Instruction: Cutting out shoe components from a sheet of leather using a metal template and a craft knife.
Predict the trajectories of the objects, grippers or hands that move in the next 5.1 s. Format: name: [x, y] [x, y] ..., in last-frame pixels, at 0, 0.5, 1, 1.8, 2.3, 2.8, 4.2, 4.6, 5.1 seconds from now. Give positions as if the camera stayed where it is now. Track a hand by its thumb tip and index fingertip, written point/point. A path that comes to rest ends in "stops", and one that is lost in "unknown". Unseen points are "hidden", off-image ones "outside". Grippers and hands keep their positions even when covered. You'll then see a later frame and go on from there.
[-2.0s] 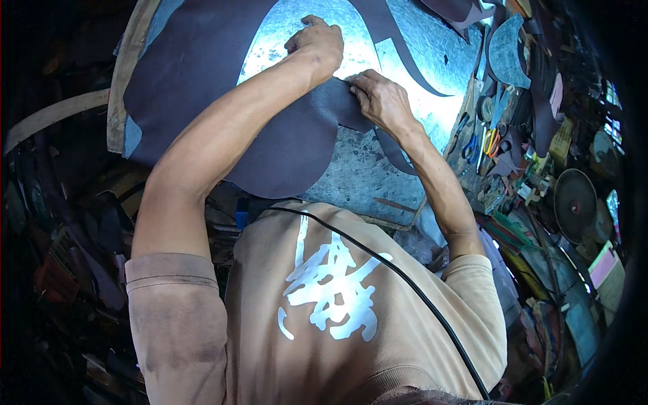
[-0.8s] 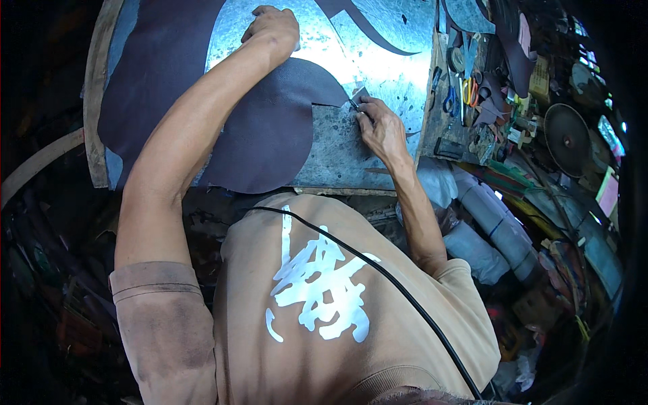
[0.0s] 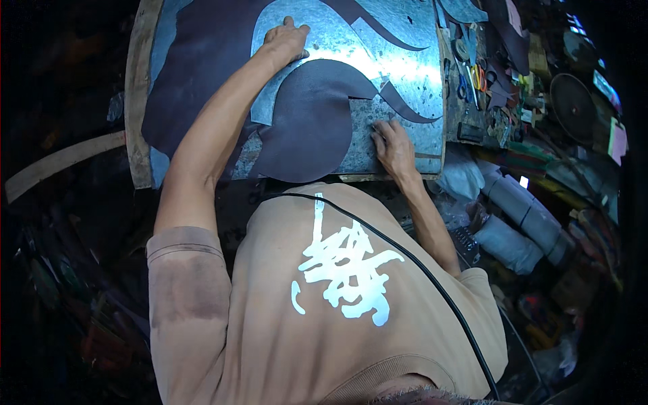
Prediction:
large dark purple leather sheet: [202, 56] [190, 63] [198, 63] [206, 80] [205, 94] [205, 102] [192, 106] [200, 82] [202, 73]
craft knife: [379, 132] [364, 119] [386, 138] [414, 145] [382, 134] [380, 128] [325, 162] [295, 58] [328, 57]
left hand: [305, 55]/[305, 29] [310, 52]/[311, 29] [305, 55]/[301, 30] [185, 167]/[160, 171] [202, 178]/[210, 164] [179, 177]/[194, 153] [262, 199]/[224, 147] [210, 161]/[205, 154] [142, 144]/[140, 144]
right hand: [377, 134]/[377, 123] [348, 110]/[352, 114] [371, 129]/[373, 131] [407, 112]/[405, 120] [366, 131]/[372, 125] [368, 130]/[371, 125] [311, 176]/[318, 167] [269, 66]/[278, 67] [323, 60]/[323, 45]

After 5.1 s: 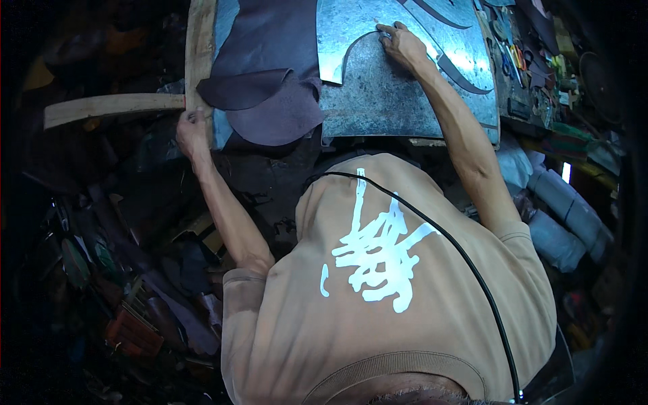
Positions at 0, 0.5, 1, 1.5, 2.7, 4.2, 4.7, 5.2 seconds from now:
large dark purple leather sheet: [268, 43] [276, 31] [306, 25] stops
craft knife: [387, 34] [447, 56] [443, 68] [448, 71] [445, 70] [322, 71] stops
left hand: [204, 106]/[200, 109] [339, 87]/[331, 74] [337, 92]/[327, 81] [340, 96]/[329, 84] [346, 89]/[333, 83] [393, 55]/[352, 44] [395, 63]/[355, 50] [398, 66]/[356, 49]
right hand: [383, 36]/[380, 24] [437, 54]/[444, 44] [435, 71]/[440, 56] [438, 71]/[444, 58] [439, 73]/[443, 60] [328, 63]/[316, 71] [327, 65]/[316, 74] [325, 68]/[315, 75]

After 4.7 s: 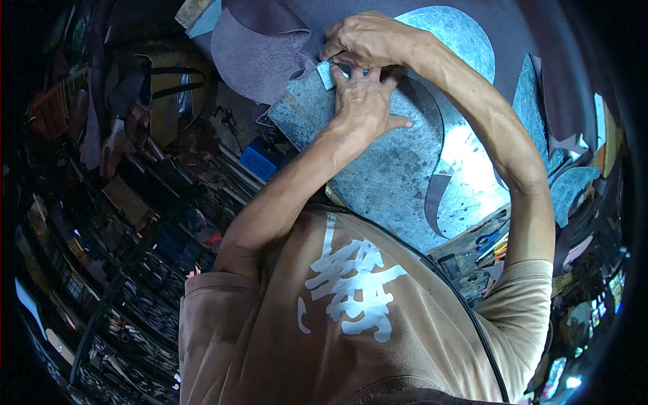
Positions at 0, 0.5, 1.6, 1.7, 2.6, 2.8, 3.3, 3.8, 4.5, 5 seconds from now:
craft knife: [336, 58] [336, 57] [358, 41] [362, 35] [400, 18] [398, 18] [442, 6] [447, 7] [472, 15] [484, 29]
left hand: [408, 123]/[394, 73] [406, 129]/[397, 74] [401, 130]/[401, 73] [401, 130]/[399, 73] [431, 118]/[413, 57] [437, 115]/[411, 54] [436, 115]/[413, 54] [437, 115]/[414, 53] [435, 115]/[415, 56] [434, 112]/[411, 51]
right hand: [343, 57]/[325, 53] [340, 57]/[325, 53] [368, 43]/[369, 38] [373, 37]/[375, 34] [408, 19]/[407, 19] [405, 22]/[393, 13] [445, 11]/[435, 5] [453, 11]/[444, 6] [477, 18]/[468, 11] [486, 32]/[484, 27]

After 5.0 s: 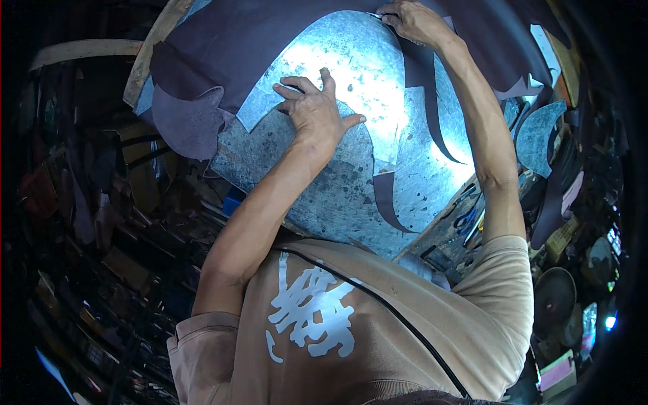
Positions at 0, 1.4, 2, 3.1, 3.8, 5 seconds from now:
curved metal template: [352, 63] [352, 63] [352, 63] [352, 63] [352, 63] [369, 74]
craft knife: [385, 16] [412, 114] [422, 124] [361, 189] [336, 199] [387, 168]
left hand: [360, 117]/[320, 68] [379, 136]/[388, 101] [384, 141]/[391, 96] [387, 161]/[398, 172] [389, 164]/[399, 173] unknown
right hand: [386, 18]/[386, 13] [408, 92]/[409, 86] [419, 120]/[421, 113] [377, 176]/[388, 176] [354, 185]/[361, 185] [378, 167]/[402, 160]

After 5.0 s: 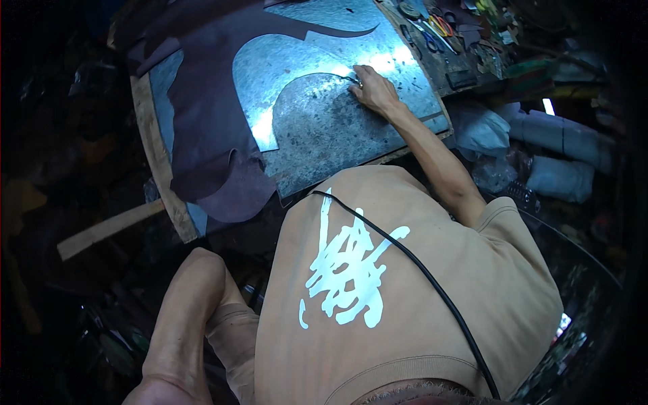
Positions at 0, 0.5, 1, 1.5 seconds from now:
curved metal template: [278, 59] [313, 61] [378, 71] [373, 70]
craft knife: [357, 81] [394, 83] [449, 132] [385, 140]
right hand: [353, 86]/[356, 68] [391, 88]/[391, 64] [441, 127]/[447, 117] [375, 137]/[375, 124]

